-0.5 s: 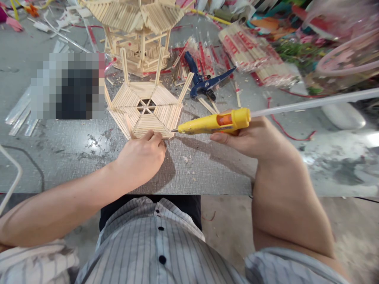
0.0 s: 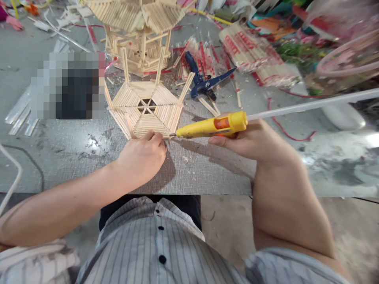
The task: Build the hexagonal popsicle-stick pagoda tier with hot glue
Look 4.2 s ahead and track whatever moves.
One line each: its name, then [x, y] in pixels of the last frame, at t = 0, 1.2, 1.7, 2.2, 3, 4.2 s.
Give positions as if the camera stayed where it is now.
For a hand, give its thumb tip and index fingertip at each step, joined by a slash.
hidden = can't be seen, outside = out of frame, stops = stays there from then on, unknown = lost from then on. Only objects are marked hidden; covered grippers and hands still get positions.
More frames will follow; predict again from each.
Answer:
yellow hot glue gun: [220, 125] [233, 119] [290, 95] [283, 103] [328, 74] [310, 97]
short wooden stick post: [207, 106] [207, 106] [207, 106] [207, 106] [223, 112] [182, 105]
left hand: [158, 149]/[158, 148] [157, 150]/[157, 150] [158, 147]/[156, 148] [159, 145]/[157, 146] [215, 109]/[217, 112] [176, 97]/[180, 105]
right hand: [207, 142]/[202, 133] [214, 135]/[218, 128] [297, 84]/[287, 106] [280, 99]/[287, 106] [290, 86]/[303, 85] [268, 115]/[263, 110]

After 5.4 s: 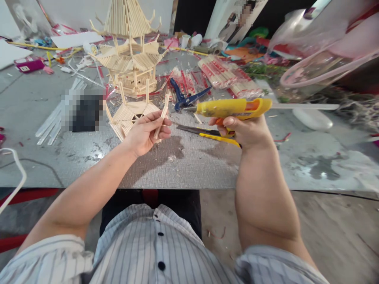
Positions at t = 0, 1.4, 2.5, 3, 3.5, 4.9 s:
yellow hot glue gun: [237, 108] [238, 112] [240, 112] [239, 111] [242, 109] [237, 120]
short wooden stick post: [161, 123] [170, 126] [170, 125] [170, 125] [170, 125] [149, 115]
left hand: [163, 121]/[167, 116] [173, 129]/[171, 128] [174, 128]/[172, 128] [175, 128]/[172, 128] [175, 127]/[172, 128] [150, 117]/[149, 117]
right hand: [220, 120]/[218, 120] [220, 123]/[224, 122] [223, 124]/[220, 120] [221, 122]/[220, 119] [226, 117]/[229, 118] [226, 101]/[223, 97]

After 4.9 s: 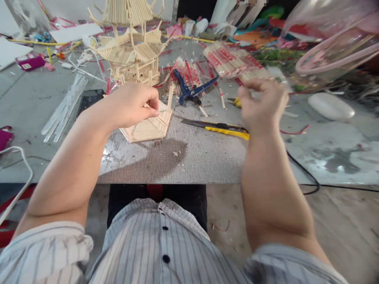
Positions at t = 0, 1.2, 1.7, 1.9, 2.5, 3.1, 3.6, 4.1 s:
short wooden stick post: [152, 109] [162, 117] [164, 123] stops
left hand: [153, 111]/[152, 111] [165, 109]/[165, 114] [164, 114]/[168, 118] [162, 115]/[168, 118] [162, 116]/[168, 120] [164, 119]/[171, 123] [164, 118]/[170, 122] [136, 87]/[137, 87]
right hand: [234, 91]/[231, 87] [159, 122]/[156, 112] [160, 126]/[164, 125] [160, 126]/[164, 125] [161, 128]/[164, 127] stops

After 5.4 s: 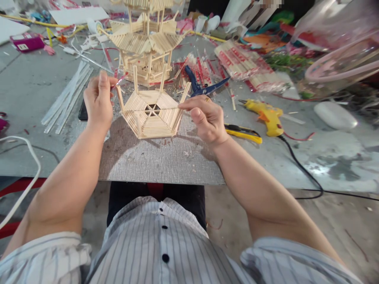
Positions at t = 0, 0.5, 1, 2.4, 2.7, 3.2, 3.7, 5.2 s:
left hand: [101, 75]/[117, 83] [101, 74]/[118, 84] [100, 73]/[118, 86] [101, 74]/[117, 86] [115, 79]/[115, 91] [115, 80]/[117, 90] [110, 80]/[118, 86] [116, 81]/[120, 89]
right hand: [193, 114]/[176, 111] [199, 112]/[177, 111] [198, 112]/[176, 112] [177, 121]/[175, 111] stops

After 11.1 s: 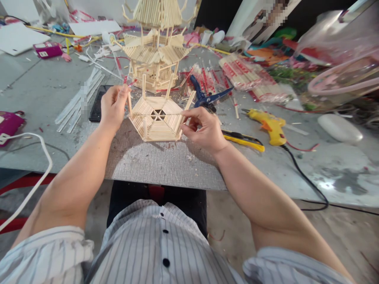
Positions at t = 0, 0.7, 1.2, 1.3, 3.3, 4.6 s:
right hand: [183, 127]/[180, 119] [183, 127]/[180, 119] [183, 128]/[182, 110] [186, 126]/[184, 108] [188, 126]/[182, 119] [190, 126]/[182, 119]

